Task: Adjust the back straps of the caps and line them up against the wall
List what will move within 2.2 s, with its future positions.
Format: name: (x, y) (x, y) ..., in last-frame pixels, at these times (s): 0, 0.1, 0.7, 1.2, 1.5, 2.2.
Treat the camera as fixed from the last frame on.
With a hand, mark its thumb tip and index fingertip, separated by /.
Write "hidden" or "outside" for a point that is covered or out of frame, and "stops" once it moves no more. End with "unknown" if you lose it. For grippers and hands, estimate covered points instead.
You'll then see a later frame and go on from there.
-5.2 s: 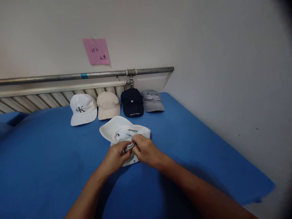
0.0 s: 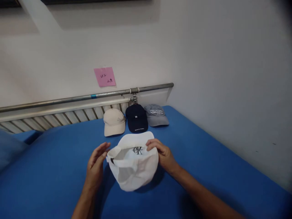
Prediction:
left hand: (106, 152)/(105, 144) (112, 159)/(111, 146) (120, 165)/(122, 163) (134, 172)/(137, 164) (136, 172)/(138, 165) (129, 175)/(135, 164)
right hand: (149, 150)/(148, 151) (149, 148)/(149, 151) (156, 150)/(151, 148) (137, 165)/(135, 163) (140, 167)/(135, 165) (140, 167)/(133, 163)

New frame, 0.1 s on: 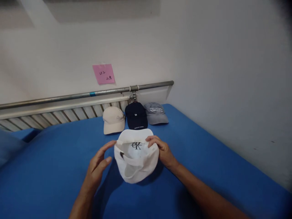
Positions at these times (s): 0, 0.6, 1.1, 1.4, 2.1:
white CK logo cap: (136, 156) (134, 159) (134, 160) (133, 160) (133, 162)
left hand: (112, 156)/(111, 144) (120, 162)/(122, 160) (135, 169)/(138, 162) (137, 169)/(139, 163) (129, 173)/(136, 162)
right hand: (149, 146)/(150, 149) (156, 148)/(152, 145) (137, 162)/(135, 161) (140, 164)/(136, 162) (141, 165)/(133, 160)

